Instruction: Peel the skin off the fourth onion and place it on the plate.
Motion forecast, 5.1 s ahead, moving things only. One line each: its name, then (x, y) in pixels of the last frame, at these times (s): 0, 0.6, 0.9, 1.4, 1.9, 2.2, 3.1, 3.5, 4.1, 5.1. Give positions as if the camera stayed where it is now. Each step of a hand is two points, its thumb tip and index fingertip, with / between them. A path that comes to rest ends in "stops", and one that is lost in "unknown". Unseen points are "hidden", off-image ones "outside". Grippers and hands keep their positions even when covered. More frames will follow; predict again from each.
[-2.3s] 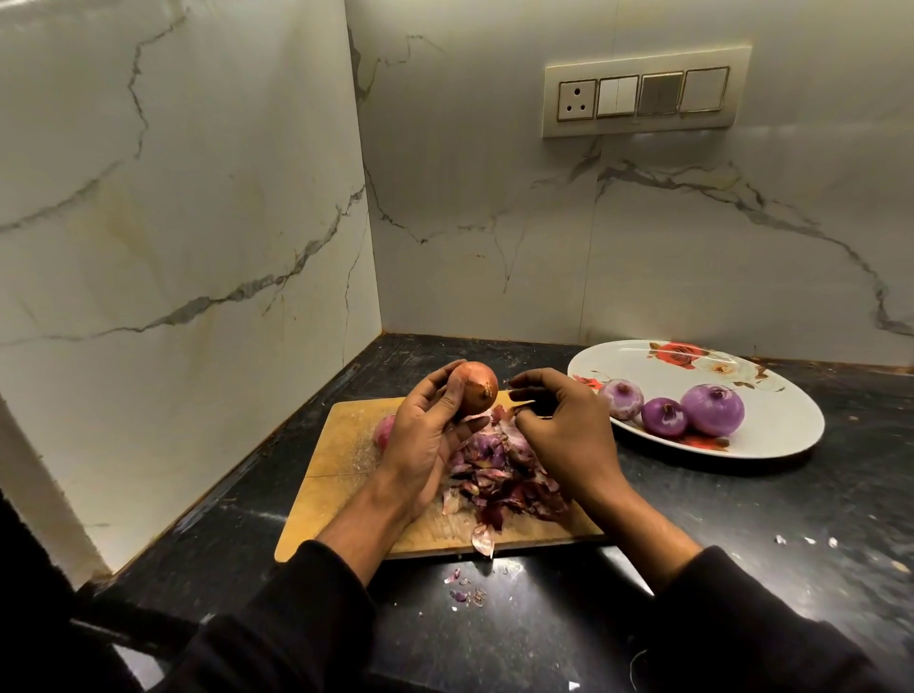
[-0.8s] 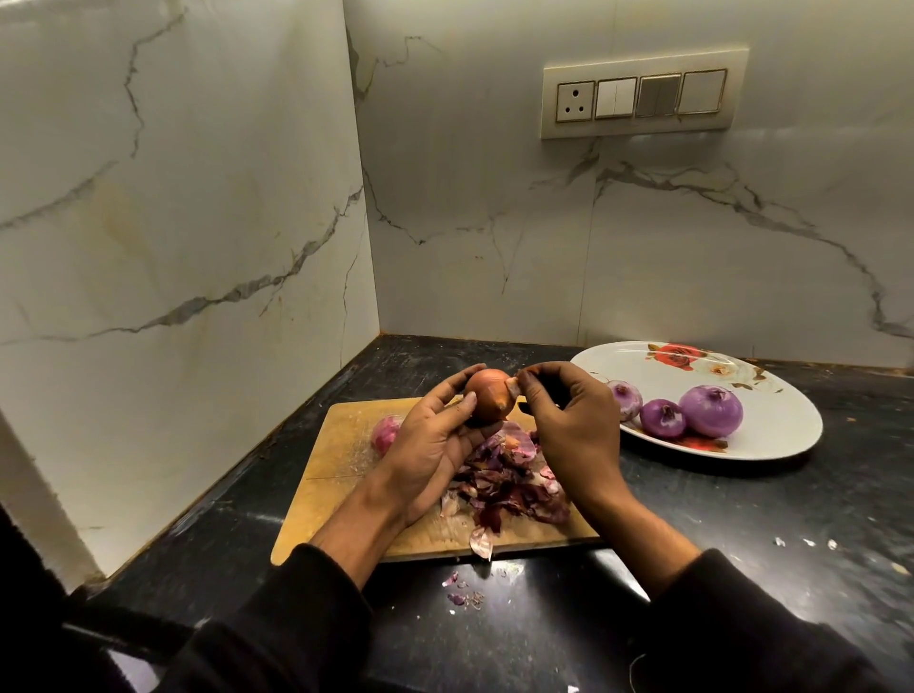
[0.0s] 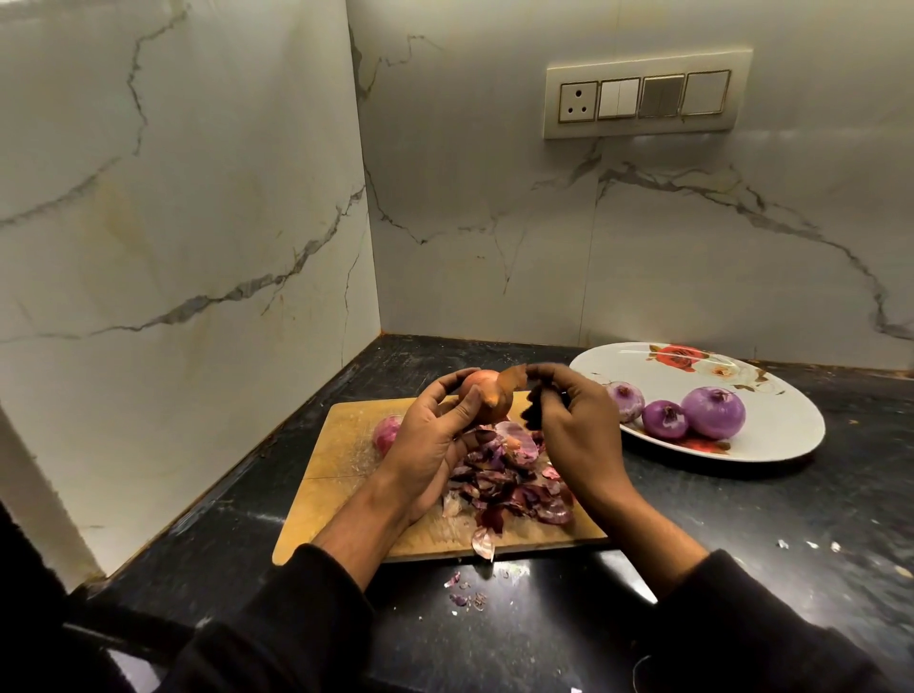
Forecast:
left hand: (477, 391)/(480, 372) (481, 395)/(478, 376) (469, 394)/(481, 371) (456, 376)/(464, 367) (468, 384)/(473, 377) (471, 390)/(475, 377) (460, 381)/(463, 379) (465, 382)/(473, 372) (477, 397)/(484, 374) (464, 389)/(469, 370)
right hand: (546, 383)/(521, 369) (522, 384)/(514, 379) (527, 382)/(518, 380) (511, 412)/(494, 409) (494, 401)/(500, 381) (500, 402)/(504, 388) (488, 402)/(495, 383) (495, 409)/(498, 397) (511, 399)/(510, 389) (516, 394)/(511, 384)

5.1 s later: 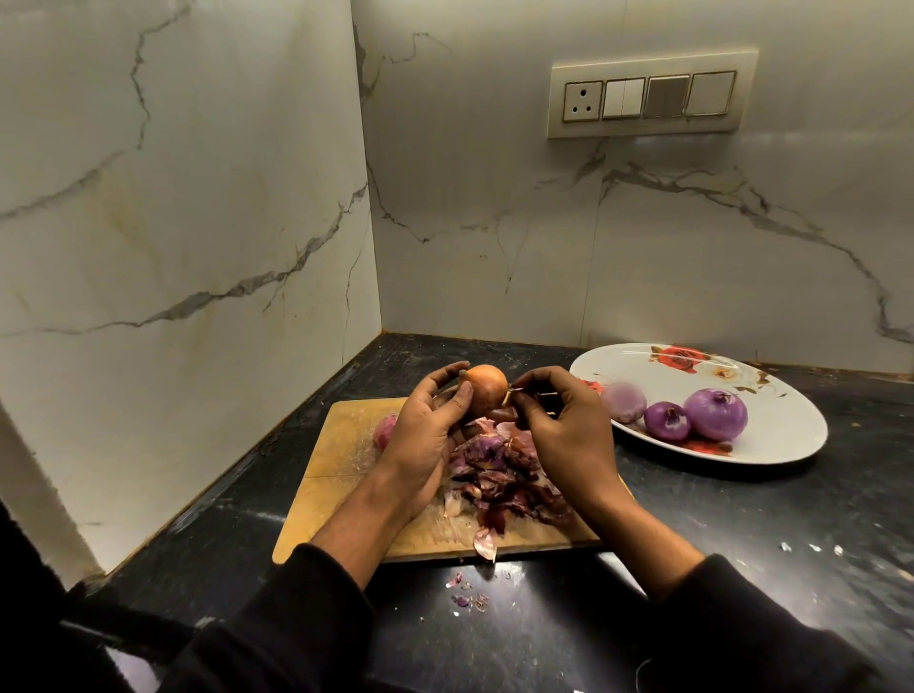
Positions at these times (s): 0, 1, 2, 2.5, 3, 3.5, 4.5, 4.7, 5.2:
small red onion: (486, 389) (481, 388) (477, 395) (485, 391) (483, 393) (474, 397) (473, 409) stops
left hand: (466, 388)/(472, 369) (470, 379)/(477, 371) (471, 379)/(475, 381) (467, 383)/(474, 377) (486, 394)/(481, 372) (488, 414)/(474, 373) (485, 442)/(463, 388) (480, 436)/(463, 387) (490, 434)/(463, 390)
right hand: (519, 394)/(514, 384) (504, 403)/(497, 404) (492, 404)/(494, 379) (520, 394)/(511, 384) (493, 396)/(499, 368) (497, 400)/(494, 395) (495, 407)/(490, 404) (497, 399)/(491, 388) (497, 404)/(497, 400)

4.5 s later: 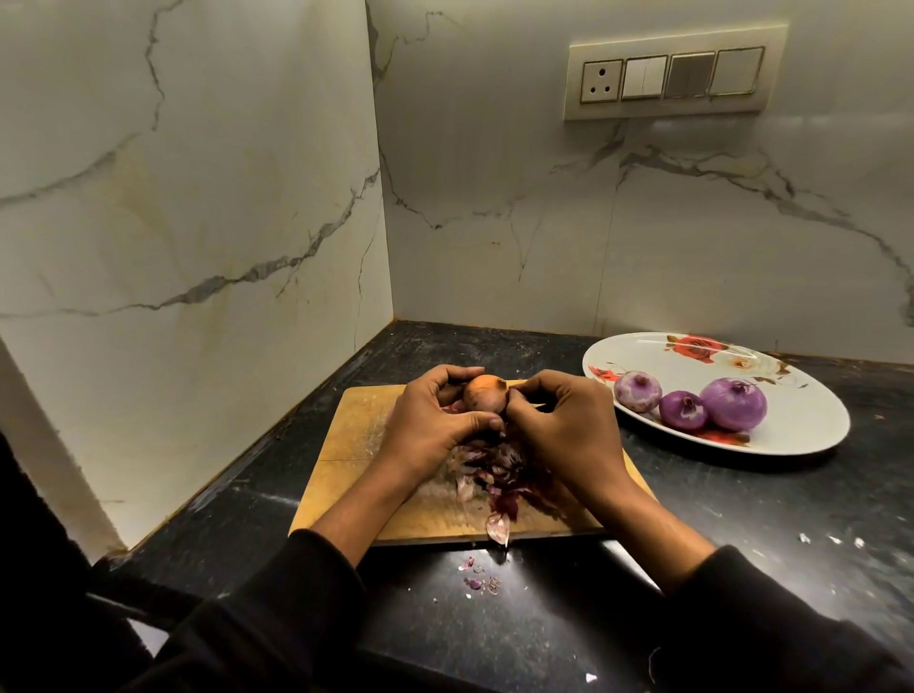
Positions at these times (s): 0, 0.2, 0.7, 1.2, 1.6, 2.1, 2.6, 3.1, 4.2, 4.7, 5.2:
left hand: (498, 429)/(476, 374) (493, 422)/(476, 374) (503, 420)/(476, 376) (495, 401)/(484, 370) (477, 389)/(481, 366) (484, 395)/(485, 373) (488, 397)/(487, 372) (482, 395)/(484, 375) (480, 393)/(482, 371) (479, 386)/(485, 377) (482, 385)/(482, 375)
right hand: (508, 393)/(503, 390) (510, 386)/(504, 374) (510, 390)/(510, 386) (517, 384)/(517, 383) (514, 385)/(515, 367) (497, 393)/(497, 390) (502, 391)/(503, 391) (498, 390)/(500, 382) (514, 390)/(510, 384) (504, 390)/(501, 377) (505, 389)/(506, 384)

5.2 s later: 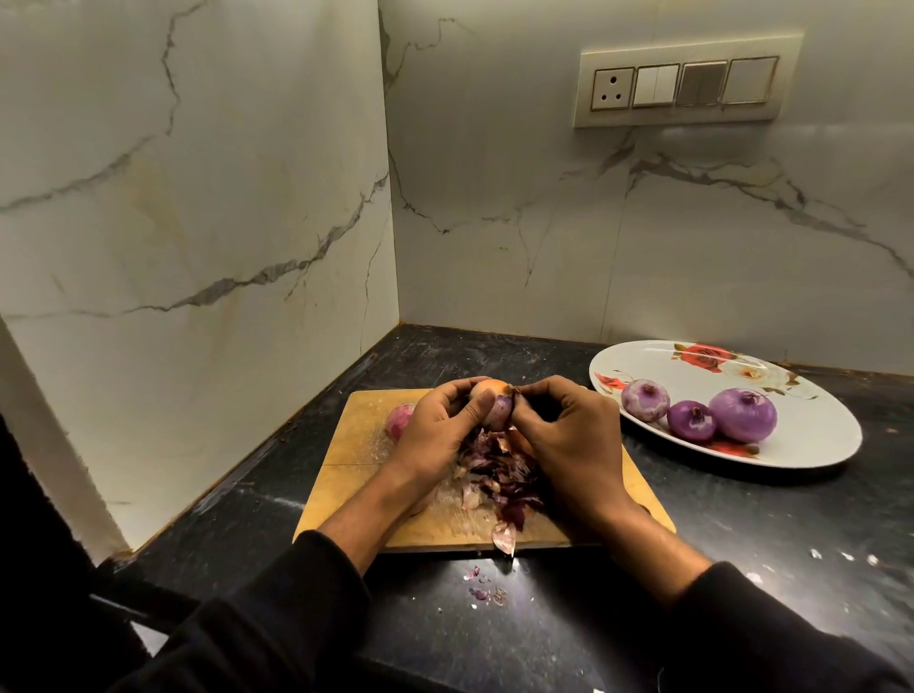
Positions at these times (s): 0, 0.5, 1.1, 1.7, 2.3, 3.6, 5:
left hand: (490, 392)/(489, 382) (485, 388)/(488, 381) (489, 389)/(496, 377) (465, 381)/(478, 377) (486, 393)/(483, 386) (472, 382)/(494, 384) (486, 391)/(499, 377)
right hand: (513, 396)/(514, 391) (525, 392)/(524, 386) (534, 383)/(533, 382) (513, 389)/(515, 366) (501, 396)/(501, 387) (513, 396)/(510, 381) (514, 391)/(504, 383)

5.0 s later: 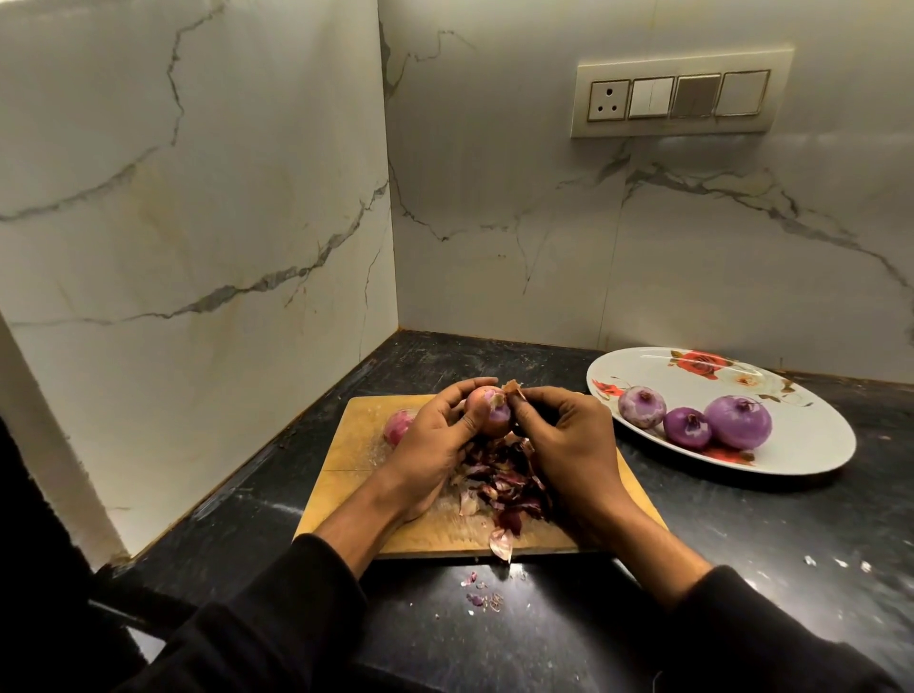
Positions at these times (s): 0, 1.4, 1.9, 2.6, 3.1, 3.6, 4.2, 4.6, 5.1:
small red onion: (490, 410) (493, 411) (493, 395) (474, 393) (483, 402) (484, 409) stops
left hand: (484, 398)/(497, 383) (487, 406)/(498, 387) (473, 389)/(489, 382) (447, 377)/(480, 385) (462, 380)/(484, 386) (472, 382)/(491, 400) (469, 380)/(493, 400) (473, 385)/(492, 403) (474, 388)/(492, 402)
right hand: (511, 398)/(501, 390) (521, 388)/(510, 387) (530, 389)/(519, 385) (501, 413)/(495, 408) (501, 402)/(499, 372) (502, 403)/(506, 412) (499, 401)/(497, 375) (506, 396)/(495, 389) (506, 394)/(497, 388)

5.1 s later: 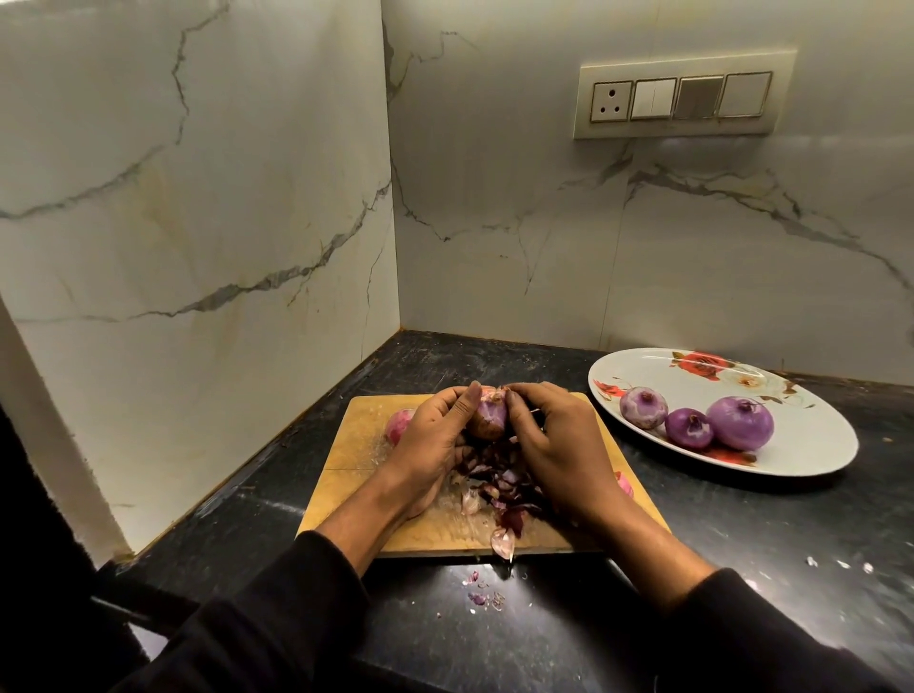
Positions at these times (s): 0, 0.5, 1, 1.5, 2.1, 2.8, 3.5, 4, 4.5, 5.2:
small red onion: (488, 412) (492, 413) (495, 409) (496, 411) (507, 416) (489, 396) (498, 406) (499, 403) (491, 390) (494, 403)
left hand: (476, 387)/(494, 402) (482, 394)/(497, 396) (481, 394)/(495, 391) (481, 393)/(496, 391) (490, 400)/(509, 390) (471, 390)/(486, 375) (483, 397)/(495, 382) (488, 394)/(505, 382) (477, 389)/(488, 368) (490, 406)/(499, 378)
right hand: (508, 394)/(499, 387) (513, 397)/(501, 393) (509, 389)/(504, 381) (513, 391)/(503, 384) (533, 381)/(521, 383) (523, 387)/(512, 397) (523, 389)/(516, 383) (526, 388)/(518, 381) (552, 389)/(538, 379) (508, 396)/(509, 375)

